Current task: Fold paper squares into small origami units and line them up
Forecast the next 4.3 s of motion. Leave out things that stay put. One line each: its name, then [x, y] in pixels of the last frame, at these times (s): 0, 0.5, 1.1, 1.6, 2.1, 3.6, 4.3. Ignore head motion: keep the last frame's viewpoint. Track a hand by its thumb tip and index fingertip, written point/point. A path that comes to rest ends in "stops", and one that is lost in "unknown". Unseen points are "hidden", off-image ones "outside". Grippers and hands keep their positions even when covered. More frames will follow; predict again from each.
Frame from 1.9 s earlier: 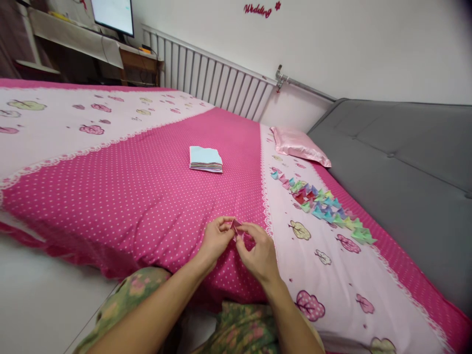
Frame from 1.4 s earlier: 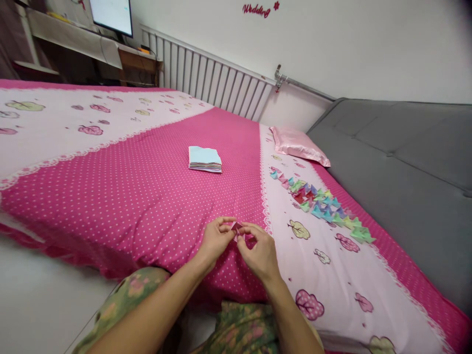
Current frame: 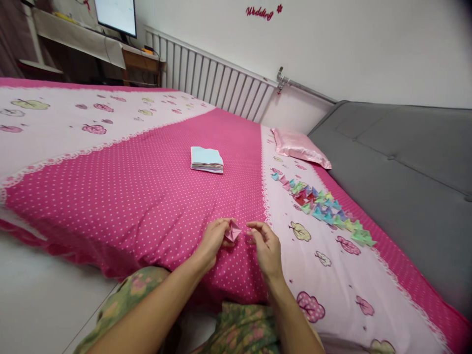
pink origami unit: [233, 232] [233, 232] [233, 232] [232, 233] [232, 234] [268, 221] [267, 218]
left hand: [232, 230]/[237, 227] [227, 223]/[237, 225] [227, 223]/[236, 224] [228, 224]/[238, 226] [228, 224]/[237, 226] [210, 208]/[197, 195] [212, 213]/[199, 198]
right hand: [254, 229]/[249, 226] [250, 233]/[246, 226] [249, 236]/[245, 227] [249, 232]/[240, 228] [249, 236]/[235, 230] [269, 221]/[271, 220] [309, 274]/[316, 260]

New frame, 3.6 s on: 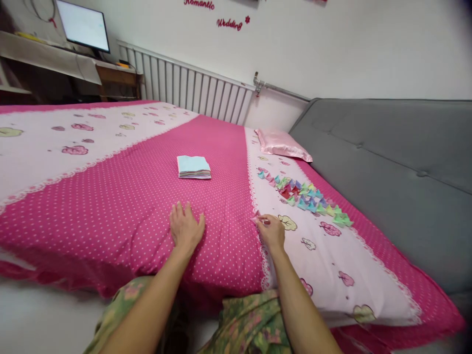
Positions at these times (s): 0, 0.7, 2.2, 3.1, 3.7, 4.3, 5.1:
pink origami unit: [257, 218] [256, 216] [256, 216] [256, 216] [256, 216] [256, 216] [271, 187]
left hand: [201, 215]/[188, 204] [203, 219]/[190, 207] [204, 217]/[191, 206] [203, 218]/[190, 206] [202, 218]/[190, 206] [206, 206]/[198, 196] [241, 187]/[240, 185]
right hand: [257, 218]/[259, 218] [298, 261]/[303, 247] [298, 259]/[302, 246] [297, 259]/[300, 246] [295, 258]/[298, 245] [290, 239]/[289, 235] [273, 187]/[272, 189]

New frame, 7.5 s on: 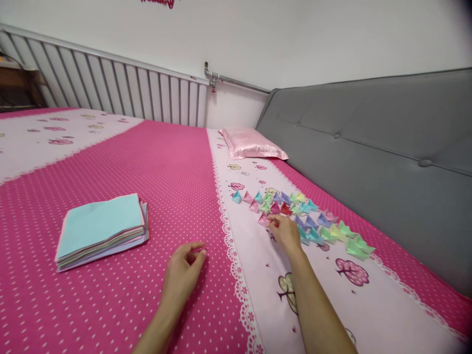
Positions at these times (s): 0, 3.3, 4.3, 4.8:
pink origami unit: [264, 219] [253, 233] stops
right hand: [271, 223]/[268, 219] [137, 217]/[154, 226] outside outside

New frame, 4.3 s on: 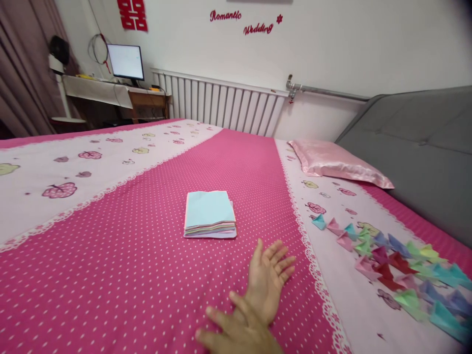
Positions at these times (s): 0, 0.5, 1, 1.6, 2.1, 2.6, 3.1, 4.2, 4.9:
left hand: [260, 239]/[281, 241] [261, 243]/[284, 251] unknown
right hand: outside outside/[205, 327] [253, 263]/[251, 255] [229, 224]/[224, 216] [227, 224]/[224, 217] [225, 223]/[222, 215] [224, 229]/[219, 216] [222, 226]/[219, 216] [223, 224]/[220, 215]

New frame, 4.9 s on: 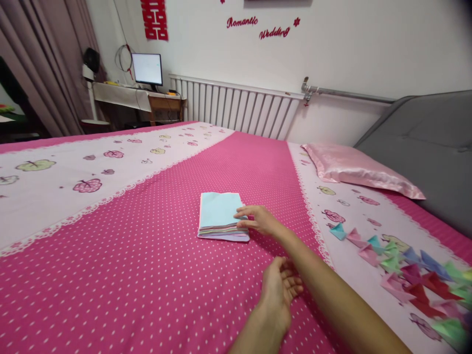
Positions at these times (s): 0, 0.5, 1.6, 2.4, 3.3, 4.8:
light blue paper square: [221, 209] [222, 210] [257, 218] [325, 299] [306, 292] [309, 296]
left hand: [287, 261]/[294, 265] [286, 260]/[292, 264] [276, 255]/[286, 255] [317, 282]/[322, 263] [304, 288]/[293, 256] [308, 295]/[302, 266]
right hand: [237, 225]/[233, 216] [237, 225]/[234, 216] [284, 221]/[276, 214] [351, 308]/[346, 274] [307, 282]/[311, 262] [306, 294]/[308, 264]

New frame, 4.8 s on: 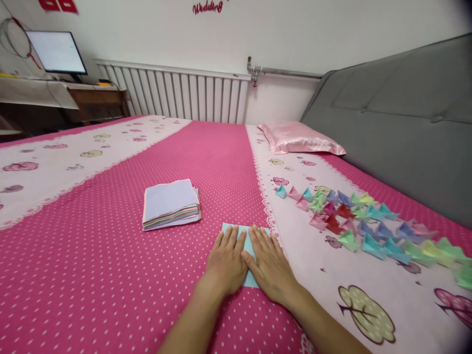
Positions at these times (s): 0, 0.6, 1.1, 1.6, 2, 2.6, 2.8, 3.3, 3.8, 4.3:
light blue paper square: [247, 255] [243, 256] [243, 255] [253, 249] [255, 241] [250, 242] [249, 243] [255, 242] [256, 239] [252, 230]
left hand: [248, 254]/[245, 233] [244, 249]/[235, 228] [234, 243]/[221, 224] [224, 235]/[222, 222] [242, 237]/[242, 222] [250, 247]/[243, 225] [250, 249]/[236, 224] [225, 229]/[227, 222] [232, 231]/[233, 223] [245, 236]/[239, 220]
right hand: [245, 254]/[250, 230] [245, 251]/[253, 229] [249, 246]/[264, 226] [269, 235]/[276, 217] [269, 229]/[275, 208] [250, 246]/[253, 223] [255, 243]/[261, 221] [284, 228]/[281, 213] [275, 229]/[268, 226] [271, 226]/[267, 216]

